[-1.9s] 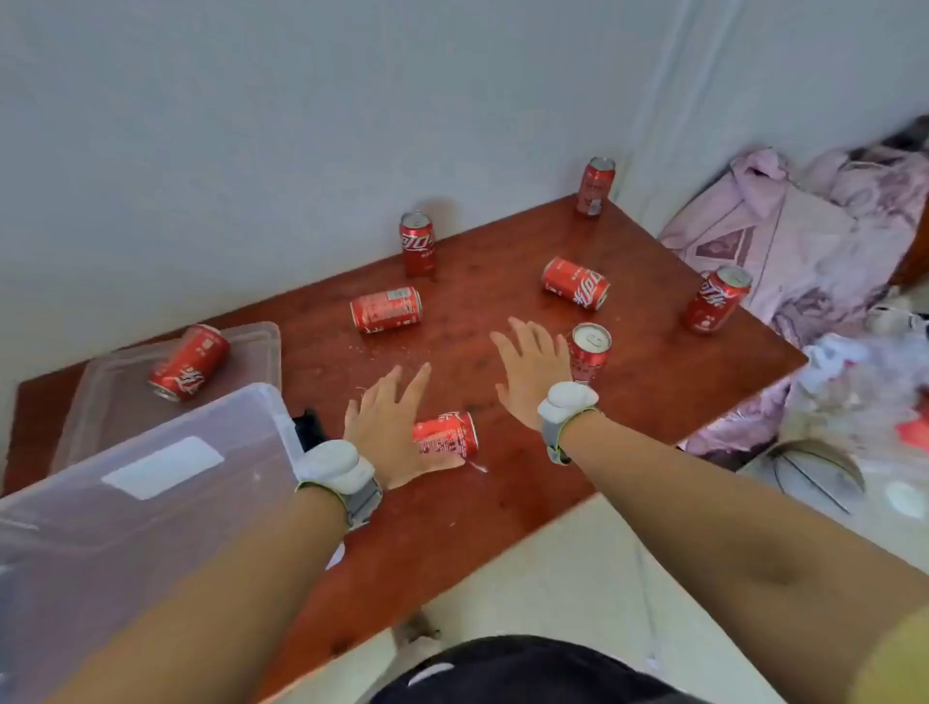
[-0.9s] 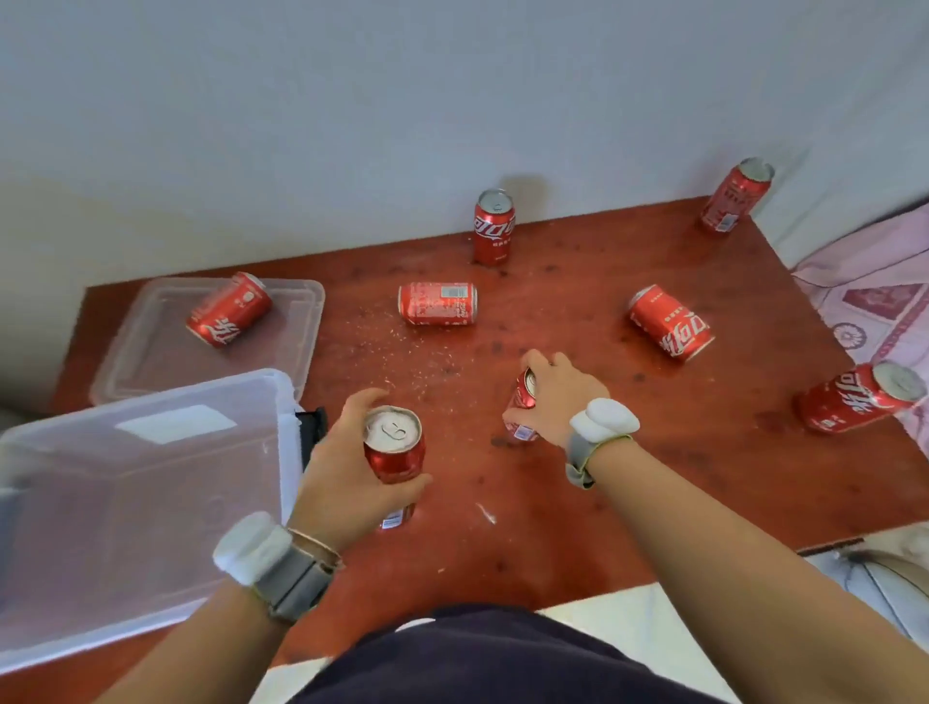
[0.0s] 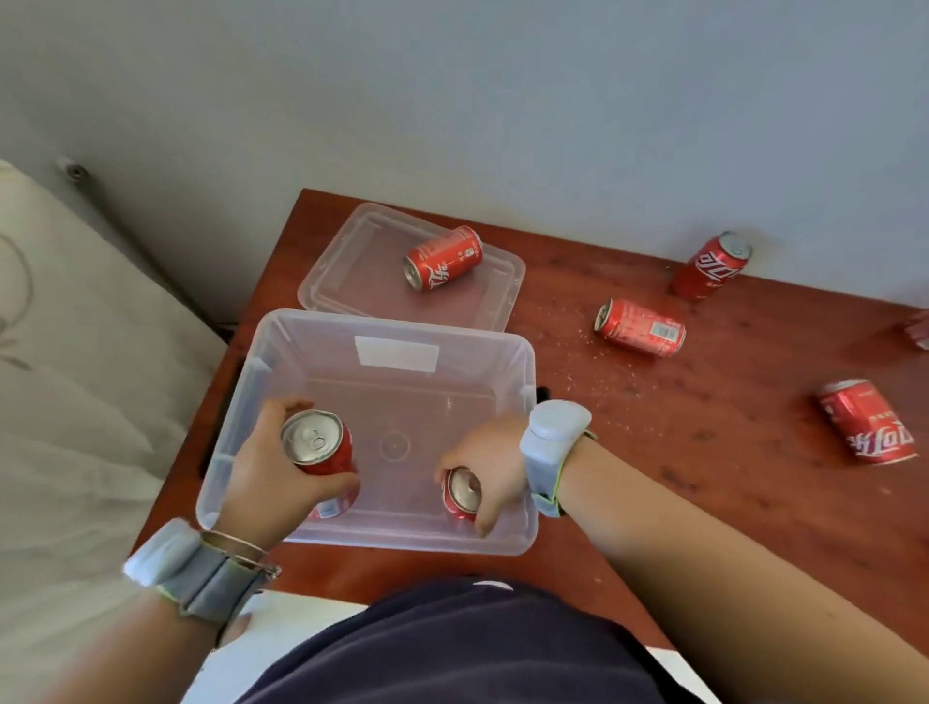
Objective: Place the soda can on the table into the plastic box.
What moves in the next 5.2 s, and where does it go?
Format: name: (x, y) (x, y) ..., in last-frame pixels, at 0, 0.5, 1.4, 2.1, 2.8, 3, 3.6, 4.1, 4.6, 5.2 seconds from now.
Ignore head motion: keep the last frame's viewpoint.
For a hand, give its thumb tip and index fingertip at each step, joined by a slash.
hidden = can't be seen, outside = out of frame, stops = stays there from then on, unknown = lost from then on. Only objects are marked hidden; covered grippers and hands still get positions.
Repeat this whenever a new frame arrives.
red soda can: (321, 460) (420, 486) (413, 499) stops
red soda can: (464, 492) (482, 501) stops
red soda can: (443, 257) (443, 257) (443, 257) (476, 296) (409, 357) (391, 370) (434, 419) (422, 430) (420, 427) (370, 456)
red soda can: (640, 327) (640, 327) (634, 326) (634, 321) (559, 309) (478, 405) (485, 438) stops
left hand: (360, 480)/(318, 404) (431, 526)/(448, 460) (532, 308)/(519, 306) (504, 319)/(455, 296) (440, 376)/(411, 315) (410, 395)/(399, 331) (426, 462)/(446, 396) (451, 394)/(446, 397) (448, 445)/(430, 396) (380, 484)/(386, 431)
right hand: (475, 527)/(442, 477) (499, 398)/(492, 339) (606, 342)/(610, 295) (601, 330)/(614, 294) (524, 289)/(558, 252) (449, 421)/(461, 360) (517, 358)/(505, 344) (513, 371)/(510, 323) (519, 374)/(523, 342) (524, 375)/(529, 350)

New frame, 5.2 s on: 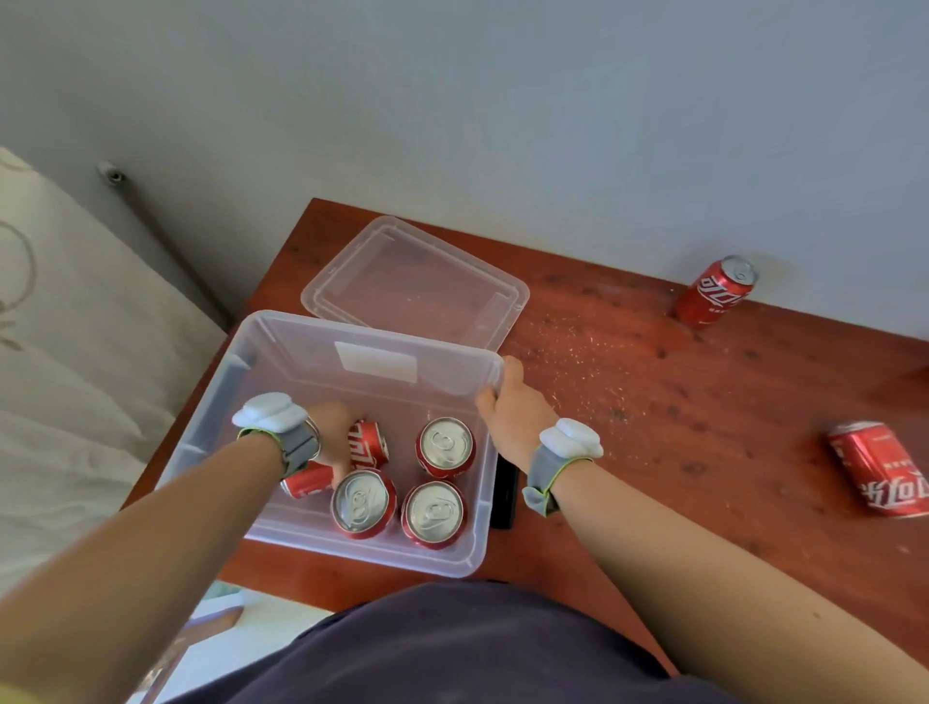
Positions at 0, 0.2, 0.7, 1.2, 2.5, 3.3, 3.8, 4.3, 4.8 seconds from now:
red soda can: (337, 457) (357, 399) (384, 436) hidden hidden (386, 441) stops
red soda can: (716, 290) (716, 290) (716, 290) (716, 290) (684, 385) (207, 408) (176, 412) (273, 389) (272, 401)
red soda can: (880, 467) (880, 467) (880, 467) (880, 467) (846, 440) (329, 417) (302, 494) (301, 487) (301, 487)
left hand: (343, 486)/(360, 434) (364, 439)/(359, 380) (391, 455)/(413, 410) (626, 357)/(616, 341) (708, 396)/(729, 366) (209, 437)/(219, 379) (161, 430)/(164, 368) (262, 399)/(281, 351) (267, 389)/(286, 352)
right hand: (492, 388)/(504, 365) (491, 386)/(502, 365) (490, 388)/(502, 363) (657, 444)/(683, 405) (815, 444)/(849, 410) (311, 443)/(298, 344) (275, 507)/(302, 476) (371, 409)/(387, 402) (362, 427)/(330, 404)

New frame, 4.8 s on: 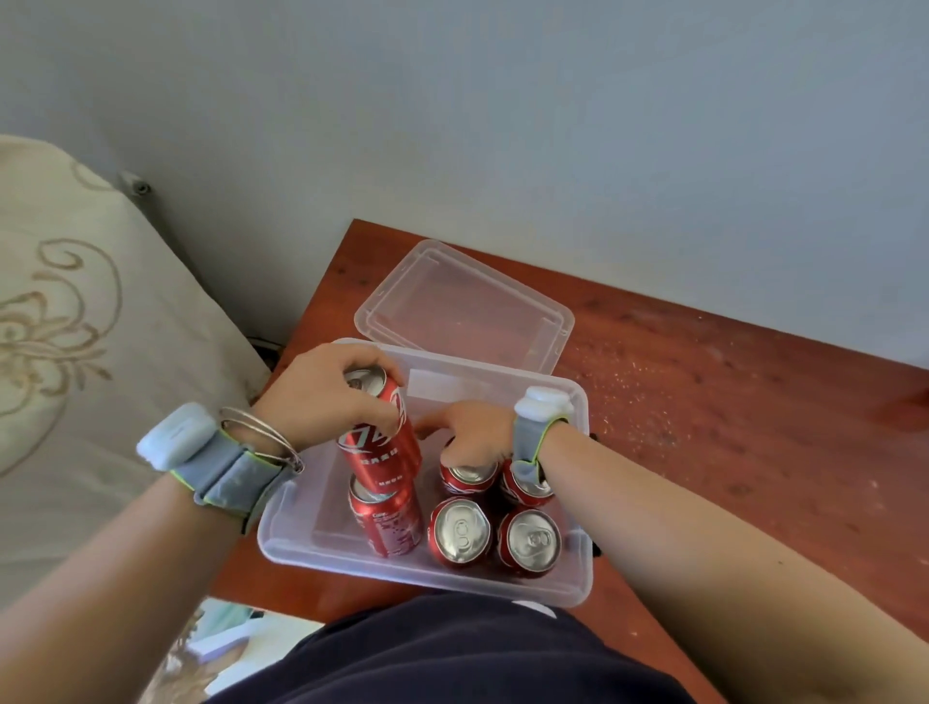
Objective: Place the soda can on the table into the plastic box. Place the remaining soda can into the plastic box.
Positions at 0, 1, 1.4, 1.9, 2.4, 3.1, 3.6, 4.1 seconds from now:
red soda can: (377, 431) (393, 442) (415, 457) stops
left hand: (400, 423)/(410, 385) (409, 457)/(408, 411) (431, 424)/(421, 432) (375, 395)/(382, 426) (459, 404)/(431, 377) outside (899, 511)/(893, 460) outside
right hand: (452, 455)/(410, 431) (478, 451)/(432, 462) (486, 414)/(453, 412) (481, 417)/(461, 419) (604, 400)/(573, 379) outside outside outside

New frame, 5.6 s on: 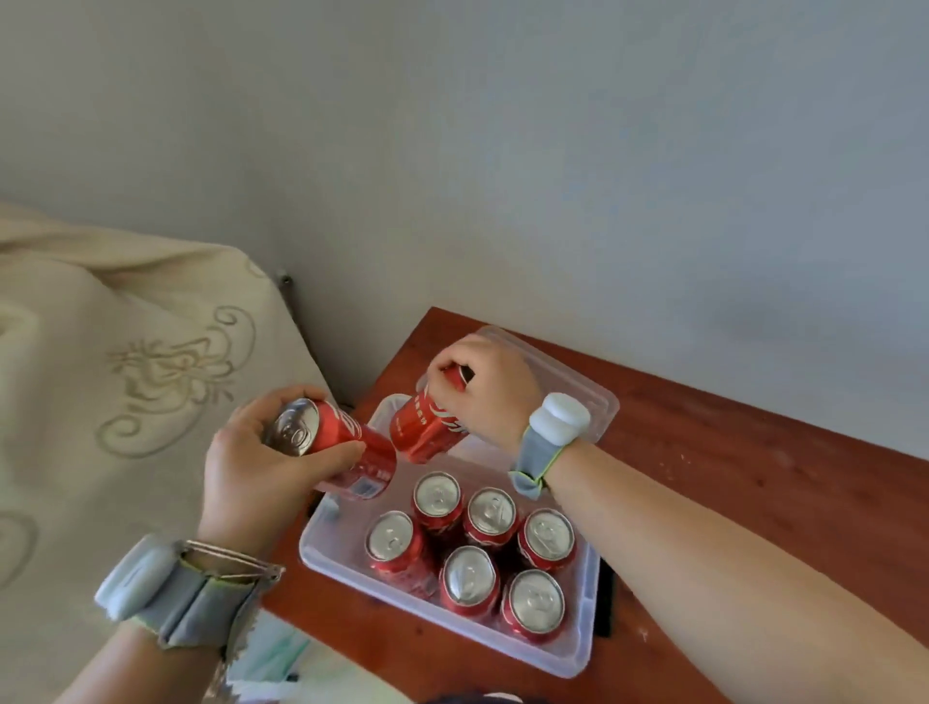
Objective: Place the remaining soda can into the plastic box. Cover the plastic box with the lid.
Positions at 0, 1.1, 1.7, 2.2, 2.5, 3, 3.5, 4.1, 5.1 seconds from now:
red soda can: (399, 549) (415, 561) (423, 552) stops
red soda can: (431, 418) (382, 484) stops
red soda can: (332, 446) (290, 488) (371, 533) hidden hidden hidden hidden (359, 543) (359, 543)
clear plastic lid: (544, 385) (544, 385) (544, 385) (544, 385) (544, 385) (511, 401) (502, 383) (451, 427) (477, 517)
left hand: (370, 451)/(334, 399) (325, 497)/(292, 438) (390, 511)/(382, 497) (406, 480)/(408, 436) (414, 470)/(405, 423) (440, 511)/(439, 464) (440, 511)/(440, 461) (302, 441)/(320, 448) (352, 491)/(337, 459)
right hand: (434, 375)/(431, 382) (395, 528)/(392, 534) (460, 474)/(443, 457) (437, 477)/(457, 476) (465, 434)/(473, 449) (514, 384)/(548, 356) (507, 373)/(542, 332) (463, 469)/(482, 447) (430, 448)/(451, 397)

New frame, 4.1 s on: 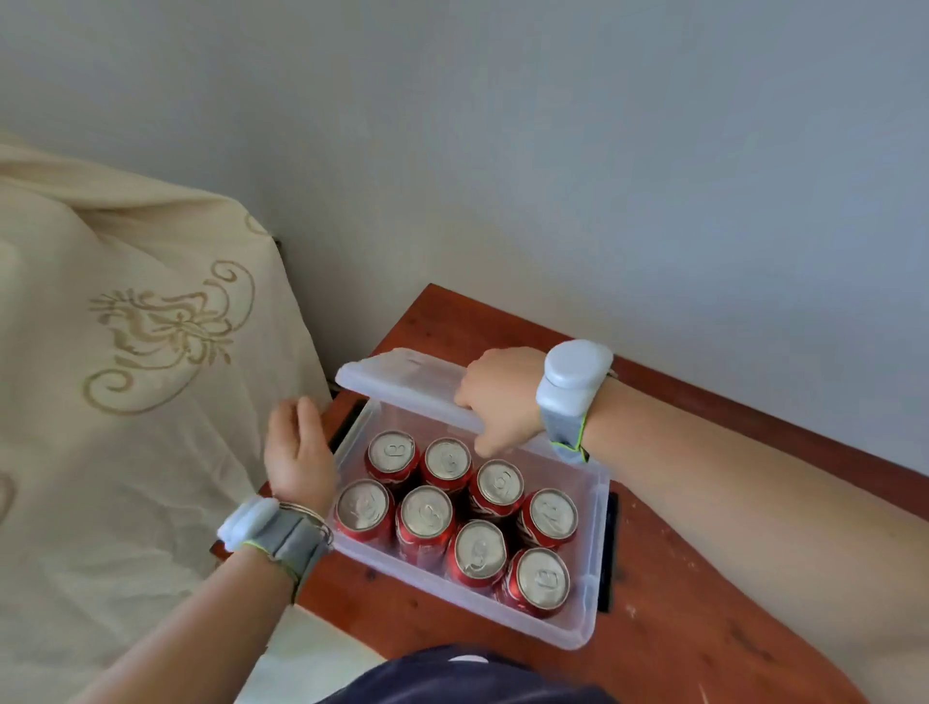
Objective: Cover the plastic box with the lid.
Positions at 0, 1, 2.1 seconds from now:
clear plastic lid: (457, 399) (468, 493) (462, 492)
left hand: (308, 404)/(325, 412) (354, 458)/(337, 425) (475, 453)/(463, 404)
right hand: (478, 439)/(496, 419) (435, 419)/(457, 370) (546, 443)/(620, 410)

